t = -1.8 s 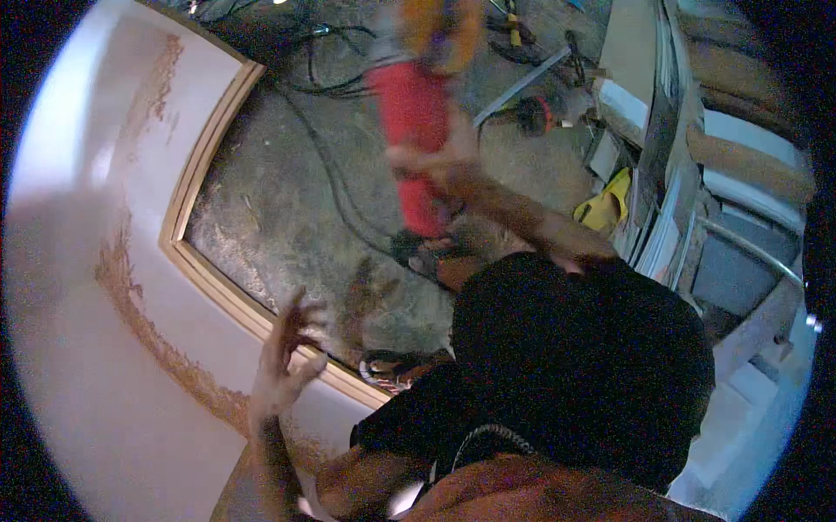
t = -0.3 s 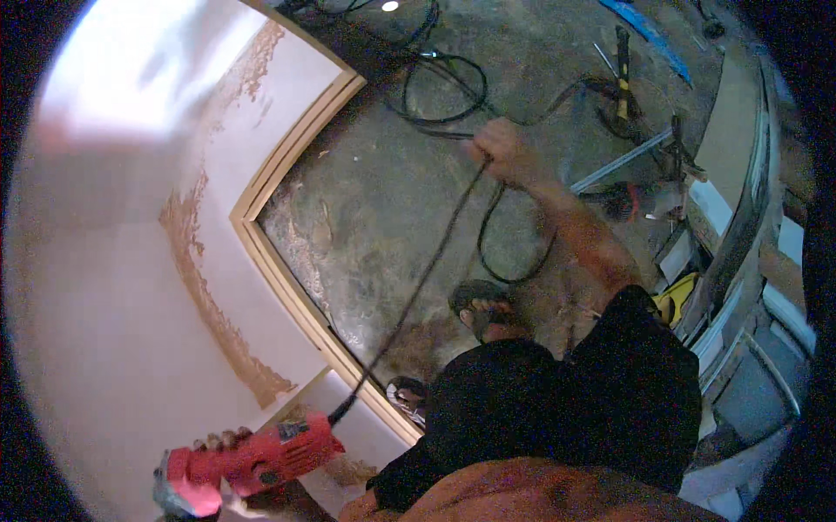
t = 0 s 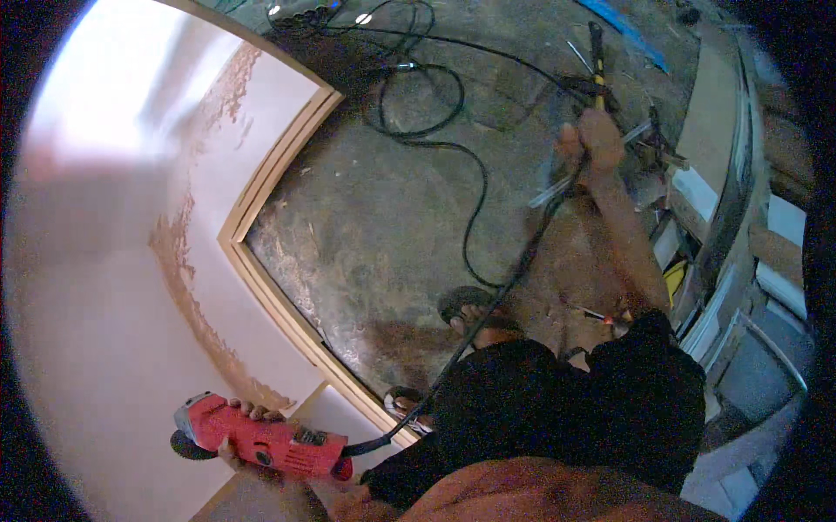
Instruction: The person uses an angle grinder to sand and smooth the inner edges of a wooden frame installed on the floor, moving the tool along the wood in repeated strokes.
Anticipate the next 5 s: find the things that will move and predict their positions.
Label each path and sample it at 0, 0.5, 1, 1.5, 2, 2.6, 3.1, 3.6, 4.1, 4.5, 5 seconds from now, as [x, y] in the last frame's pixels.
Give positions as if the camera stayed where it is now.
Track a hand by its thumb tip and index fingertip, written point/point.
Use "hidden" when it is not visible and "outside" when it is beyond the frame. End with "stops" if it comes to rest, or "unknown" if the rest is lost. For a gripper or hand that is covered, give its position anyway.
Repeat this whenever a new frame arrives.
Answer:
red angle grinder: [259, 440] [234, 413] [269, 433] [308, 452] [312, 452] [317, 460] [330, 452] [336, 428] [338, 373] [341, 344] [349, 379]
black power cord: [570, 183] [540, 294] [483, 214] [483, 214] [450, 226] [449, 230] [477, 215] [409, 233] [385, 215] stops
left hand: [227, 447]/[226, 406] [234, 418]/[225, 383] [296, 439]/[275, 414] [341, 458]/[322, 435] [339, 456]/[317, 431] [341, 462]/[311, 441] [354, 457]/[333, 432] [361, 439]/[325, 416] [350, 377]/[318, 359] [353, 399]/[333, 383] [365, 432]/[342, 429]
right hand: [557, 129]/[566, 137] [534, 328]/[527, 296] [432, 83]/[441, 65] [399, 85]/[404, 64] [527, 103]/[550, 84] [524, 91]/[557, 86] [524, 70]/[543, 55] [351, 147]/[332, 135] [305, 350]/[309, 353] [319, 277]/[320, 290] [336, 314]/[335, 326]

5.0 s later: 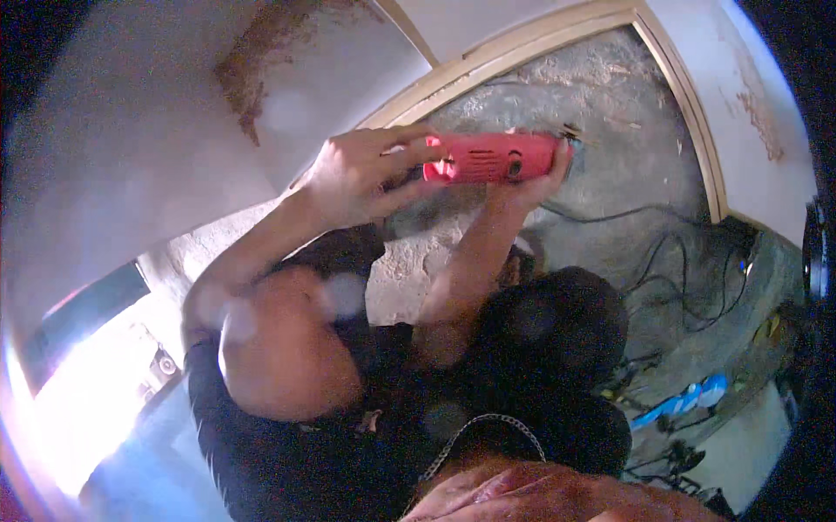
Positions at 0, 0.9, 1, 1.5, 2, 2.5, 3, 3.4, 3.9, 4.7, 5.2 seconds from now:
red angle grinder: [499, 157] [465, 148] [474, 147] [460, 172] [442, 153] [451, 158] [432, 151] [441, 153] [444, 157] [461, 158] [438, 154]
left hand: [432, 186]/[440, 150] [402, 181]/[394, 146] [410, 176]/[403, 144] [386, 192]/[384, 178] [378, 176]/[376, 166] [383, 182]/[386, 170] [378, 180]/[372, 162] [389, 188]/[375, 160] [394, 192]/[380, 167] unknown
right hand: [570, 151]/[548, 133] [538, 136]/[522, 129] [553, 140]/[534, 130] [535, 158]/[531, 150] [506, 126]/[505, 123] [514, 133]/[513, 131] [495, 126]/[499, 124] [501, 127]/[506, 127] [506, 130]/[508, 129] [498, 127]/[502, 125] [499, 129]/[501, 129]

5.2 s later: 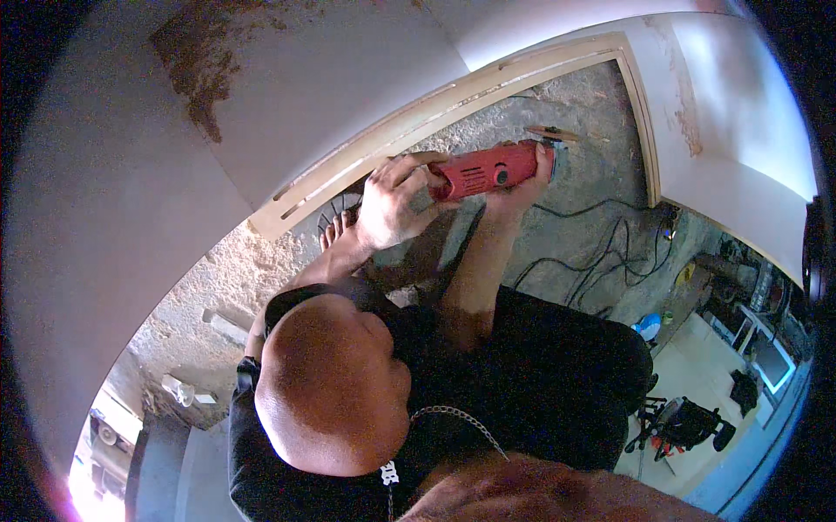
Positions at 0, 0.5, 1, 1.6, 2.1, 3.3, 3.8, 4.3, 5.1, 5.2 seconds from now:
red angle grinder: [495, 168] [498, 168] [493, 166] [470, 160] [462, 147] [451, 146] [444, 146] [440, 145] [442, 146] [436, 144]
left hand: [452, 208]/[438, 183] [453, 208]/[440, 184] [443, 207]/[430, 185] [438, 205]/[419, 156] [428, 193]/[421, 156] [419, 191]/[413, 153] [423, 188]/[420, 145] [420, 188]/[417, 138] [415, 190]/[413, 150] [414, 187]/[411, 145]
right hand: [544, 148]/[539, 145] [549, 148]/[538, 144] [536, 142]/[531, 137] [512, 133]/[507, 127] [498, 120]/[500, 114] [464, 123]/[472, 113] [457, 120]/[465, 108] stops

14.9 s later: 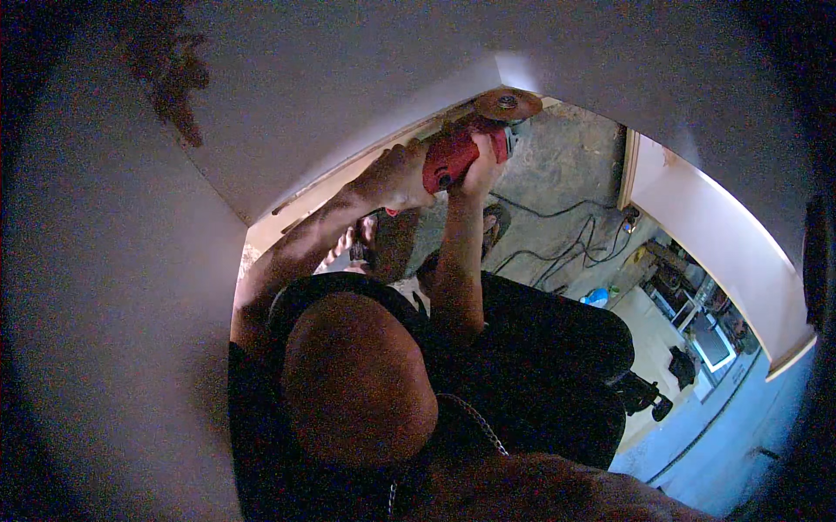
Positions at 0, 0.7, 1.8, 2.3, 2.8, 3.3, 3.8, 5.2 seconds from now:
red angle grinder: [458, 151] [458, 152] [460, 151] [462, 150] [462, 150] [464, 150] [463, 150] [488, 155]
left hand: [436, 200]/[426, 156] [439, 204]/[429, 162] [435, 198]/[432, 160] [434, 199]/[423, 160] [434, 201]/[426, 162] [437, 200]/[427, 160] [440, 201]/[433, 157] [457, 197]/[450, 158]
right hand: [476, 136]/[482, 123] [479, 135]/[488, 119] [478, 134]/[486, 118] [479, 132]/[487, 117] [479, 130]/[487, 115] [481, 130]/[489, 115] [480, 132]/[486, 118] [506, 137]/[511, 127]

